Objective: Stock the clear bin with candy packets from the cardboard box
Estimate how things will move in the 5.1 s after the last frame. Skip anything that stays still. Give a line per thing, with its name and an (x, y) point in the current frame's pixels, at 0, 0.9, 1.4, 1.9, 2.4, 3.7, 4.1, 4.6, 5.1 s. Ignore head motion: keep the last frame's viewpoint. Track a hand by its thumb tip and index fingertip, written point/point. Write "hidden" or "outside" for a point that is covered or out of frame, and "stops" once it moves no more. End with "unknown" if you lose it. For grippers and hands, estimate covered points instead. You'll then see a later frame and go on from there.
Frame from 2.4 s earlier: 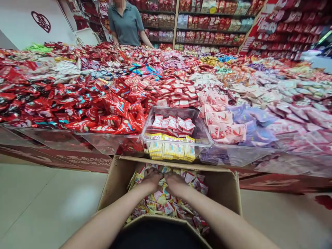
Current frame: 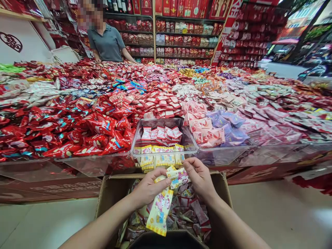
small yellow candy packet: (179, 178) (168, 182) (173, 180) (162, 141) (142, 152) (149, 151) (172, 158) (173, 177) (177, 175)
long yellow cartoon candy packet: (160, 211) (150, 220) (157, 219) (156, 219) (156, 216) (156, 216) (151, 212) (156, 219) (156, 214)
left hand: (172, 181)/(167, 179) (166, 191)/(170, 176) (170, 189)/(168, 187) (169, 190)/(170, 189) (168, 193)/(171, 190) (168, 194)/(171, 191) (162, 188)/(165, 171) (170, 187)/(171, 186) (167, 179)/(165, 183)
right hand: (184, 164)/(183, 165) (176, 174)/(178, 168) (179, 177)/(179, 170) (171, 137)/(171, 135) (148, 152)/(147, 151) (157, 148)/(153, 150) (179, 142)/(175, 139) (183, 167)/(180, 163) (186, 165)/(186, 172)

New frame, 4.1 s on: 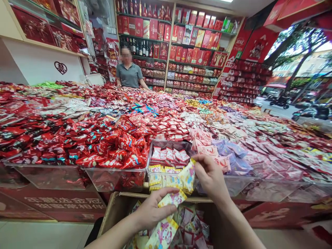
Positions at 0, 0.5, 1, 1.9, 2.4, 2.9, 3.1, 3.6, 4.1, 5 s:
small yellow candy packet: (188, 176) (186, 198) (189, 196) (184, 206) (187, 202) (182, 200) (195, 183) (155, 169) (156, 170) hidden
long yellow cartoon candy packet: (163, 234) (167, 247) (166, 242) outside outside outside stops
small yellow candy packet: (174, 199) hidden hidden hidden hidden hidden (179, 212) (176, 210) (180, 216) (185, 206)
left hand: (175, 208)/(177, 192) (183, 209)/(183, 209) (178, 200)/(176, 205) (187, 222)/(187, 218) (185, 211)/(184, 213) (184, 209)/(183, 215) (185, 217)/(184, 225) (181, 224)/(183, 226) (179, 222)/(186, 221) (186, 216)/(184, 194)
right hand: (193, 163)/(189, 160) (195, 188)/(192, 184) (198, 187)/(198, 195) (189, 192)/(188, 196) (194, 189)/(192, 194) (187, 201)/(184, 195) (199, 183)/(196, 173) (160, 171)/(162, 169) (163, 159)/(162, 161) (192, 205)/(192, 207)

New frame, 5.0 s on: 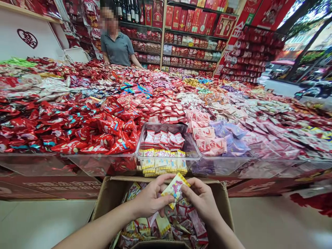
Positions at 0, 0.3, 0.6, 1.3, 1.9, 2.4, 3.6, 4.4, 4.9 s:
small yellow candy packet: (175, 189) (181, 183) (158, 138) (146, 152) hidden hidden hidden hidden hidden
pink and white candy packet: hidden hidden (164, 203) (163, 210) (174, 208) (171, 192) (160, 137) (147, 137) hidden
left hand: (176, 198)/(176, 177) (173, 202)/(176, 181) (163, 212)/(179, 191) (170, 203)/(177, 196) (174, 193)/(171, 184) (170, 193)/(175, 183) (164, 182)/(168, 180) (166, 199)/(172, 197) (164, 196)/(164, 189)
right hand: (183, 188)/(183, 189) (190, 182)/(189, 181) (165, 133)/(167, 137) (149, 140)/(150, 141) (171, 196)/(175, 203) (183, 198)/(178, 193) (165, 139)/(169, 141) (154, 134)/(157, 138) (179, 205)/(179, 200)

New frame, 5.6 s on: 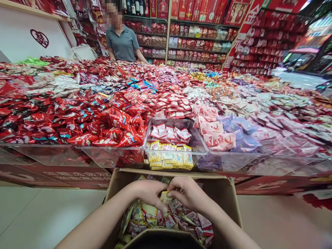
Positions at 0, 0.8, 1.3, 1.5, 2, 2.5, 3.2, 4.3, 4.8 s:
small yellow candy packet: (166, 197) (170, 177) (169, 176) (168, 179) (168, 171) (189, 135) (175, 147) (176, 147) hidden
left hand: (166, 215)/(172, 199) (171, 173)/(170, 162) (167, 166)/(167, 156) (166, 165)/(167, 156) (172, 180)/(172, 159) (168, 171)/(172, 168) (167, 180)/(172, 177) (167, 178)/(172, 176) (169, 176)/(174, 173)
right hand: (170, 193)/(168, 195) (180, 176)/(184, 183) (176, 181)/(178, 184) (174, 183)/(176, 183) (175, 180)/(177, 177) (192, 143)/(194, 134) (184, 156)/(182, 156) (175, 137)/(175, 140) (173, 213)/(171, 215)

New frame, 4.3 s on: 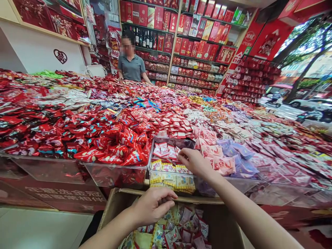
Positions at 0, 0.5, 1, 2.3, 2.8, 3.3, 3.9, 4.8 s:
small yellow candy packet: hidden hidden hidden (175, 202) (174, 204) (191, 197) (167, 164) hidden
left hand: (172, 204)/(177, 202) (174, 202)/(180, 199) (175, 205)/(179, 199) (174, 204)/(176, 185) (174, 210)/(178, 191) (175, 212)/(180, 196) (171, 215)/(177, 208) (175, 210)/(180, 208)
right hand: (180, 159)/(180, 162) outside (162, 241)/(158, 239) (187, 213)/(182, 204) (182, 218)/(180, 209) (197, 195)/(194, 191) (167, 162)/(166, 161) (168, 242)/outside

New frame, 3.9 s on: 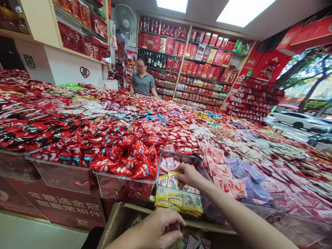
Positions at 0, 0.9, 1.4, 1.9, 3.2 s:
left hand: (180, 237)/(186, 230) (184, 231)/(189, 229) (183, 228)/(188, 225) (184, 221)/(187, 217) (183, 221)/(187, 208)
right hand: (175, 176)/(174, 174) outside outside/(144, 232) unknown

